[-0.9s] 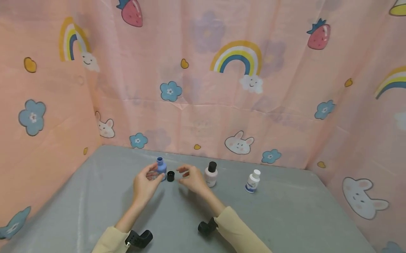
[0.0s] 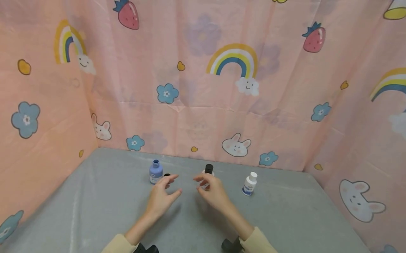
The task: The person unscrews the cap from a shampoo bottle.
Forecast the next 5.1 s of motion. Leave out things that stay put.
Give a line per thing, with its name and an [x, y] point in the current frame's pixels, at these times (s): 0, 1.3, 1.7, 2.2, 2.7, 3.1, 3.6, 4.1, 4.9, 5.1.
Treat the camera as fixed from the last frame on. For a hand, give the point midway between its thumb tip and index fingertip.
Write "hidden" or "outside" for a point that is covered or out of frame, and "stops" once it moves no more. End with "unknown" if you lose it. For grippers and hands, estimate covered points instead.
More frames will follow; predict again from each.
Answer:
left hand: [186, 182] [209, 175] [212, 175] [214, 176] [214, 177] [213, 176] [212, 176] [211, 176] [211, 179] [210, 180]
right hand: [201, 182] [223, 174] [218, 170] [215, 168] [213, 168] [213, 167] [214, 168] [213, 168] [211, 173] [211, 174]

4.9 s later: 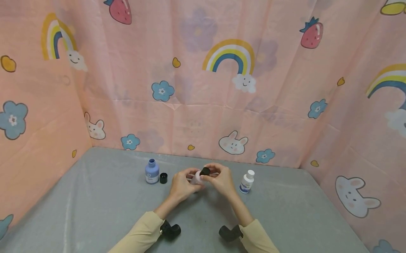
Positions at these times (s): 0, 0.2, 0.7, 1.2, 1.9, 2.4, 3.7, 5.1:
left hand: [208, 178] [207, 178] [205, 178] [204, 176] [206, 175] [204, 174] [203, 174] [202, 172]
right hand: [208, 172] [207, 173] [206, 168] [209, 166] [208, 167] [208, 165] [208, 163] [207, 162]

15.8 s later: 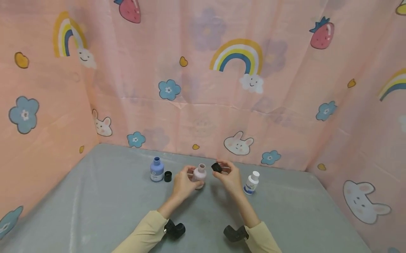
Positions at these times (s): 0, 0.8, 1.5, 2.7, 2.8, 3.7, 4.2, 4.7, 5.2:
black screw cap: [216, 167] [213, 175] [212, 180] [208, 181] stops
left hand: [205, 175] [205, 175] [204, 175] [202, 173] [202, 172] [216, 185] [227, 187] [235, 183] [239, 177]
right hand: [221, 166] [217, 175] [216, 179] [214, 180] [215, 180] [228, 182] [242, 184] [258, 181] [270, 172]

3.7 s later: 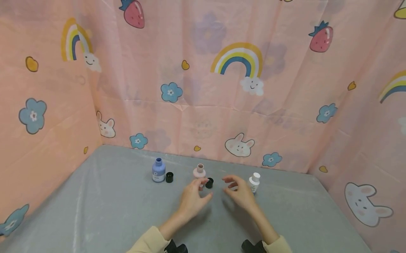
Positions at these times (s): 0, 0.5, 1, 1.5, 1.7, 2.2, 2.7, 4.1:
left hand: [216, 186] [228, 188] [235, 184] [240, 179] [244, 179] [253, 181] stops
right hand: [229, 183] [242, 185] [259, 182] [270, 173] [269, 171] [262, 172] [259, 173] [257, 172]

